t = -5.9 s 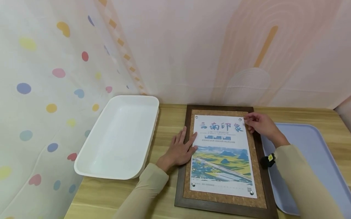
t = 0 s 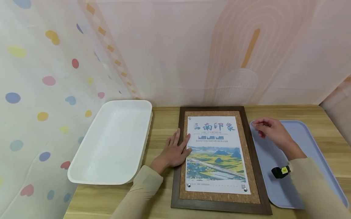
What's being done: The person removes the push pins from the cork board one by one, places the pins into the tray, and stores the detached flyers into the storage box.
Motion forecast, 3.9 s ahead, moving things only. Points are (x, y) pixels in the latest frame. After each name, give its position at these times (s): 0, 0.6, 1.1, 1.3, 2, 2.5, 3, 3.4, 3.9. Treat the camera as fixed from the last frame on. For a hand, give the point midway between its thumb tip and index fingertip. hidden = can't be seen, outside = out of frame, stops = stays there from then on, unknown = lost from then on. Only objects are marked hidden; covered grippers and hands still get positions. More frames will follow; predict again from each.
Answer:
silver push pin: (252, 124) (262, 127) (262, 130) (261, 131) (260, 131) (260, 131) (261, 130) (260, 130) hidden
right hand: (244, 124) (253, 127) (253, 130) (253, 130) (252, 130) (252, 130) (253, 129) (249, 122) (226, 117)

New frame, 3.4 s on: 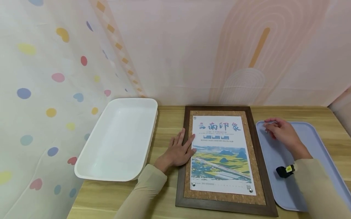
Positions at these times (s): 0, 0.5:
right hand: (255, 122) (231, 117)

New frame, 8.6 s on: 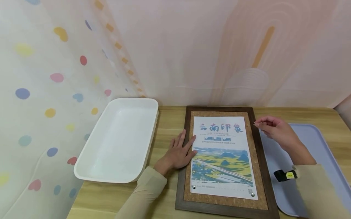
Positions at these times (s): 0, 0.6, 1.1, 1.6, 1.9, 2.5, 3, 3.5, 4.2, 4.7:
silver push pin: (255, 123) (273, 127) (277, 129) (275, 133) (274, 133) (273, 133) (274, 133) (274, 133) (273, 132) hidden
right hand: (246, 123) (264, 128) (268, 130) (265, 132) (266, 132) (265, 132) (266, 132) (265, 132) (264, 131) (257, 129)

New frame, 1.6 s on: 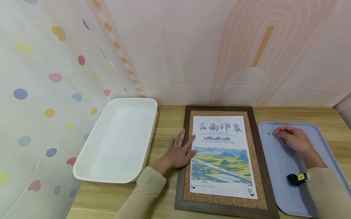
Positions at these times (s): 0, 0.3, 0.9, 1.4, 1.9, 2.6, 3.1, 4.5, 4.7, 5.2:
right hand: (265, 131) (265, 131) (265, 131) (265, 131) (264, 131) (264, 131) (257, 128) (188, 175) (186, 181) (184, 185)

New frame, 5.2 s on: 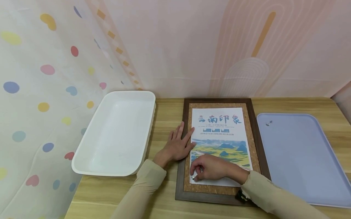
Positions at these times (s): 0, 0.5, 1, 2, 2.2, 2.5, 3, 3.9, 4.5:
silver push pin: (194, 178) (194, 178) (193, 178) (194, 178) (194, 178) (195, 178) (195, 178) (196, 176) (198, 172)
right hand: (184, 178) (184, 178) (186, 177) (188, 175) (188, 175) (188, 175) (188, 176) (187, 173) (191, 168)

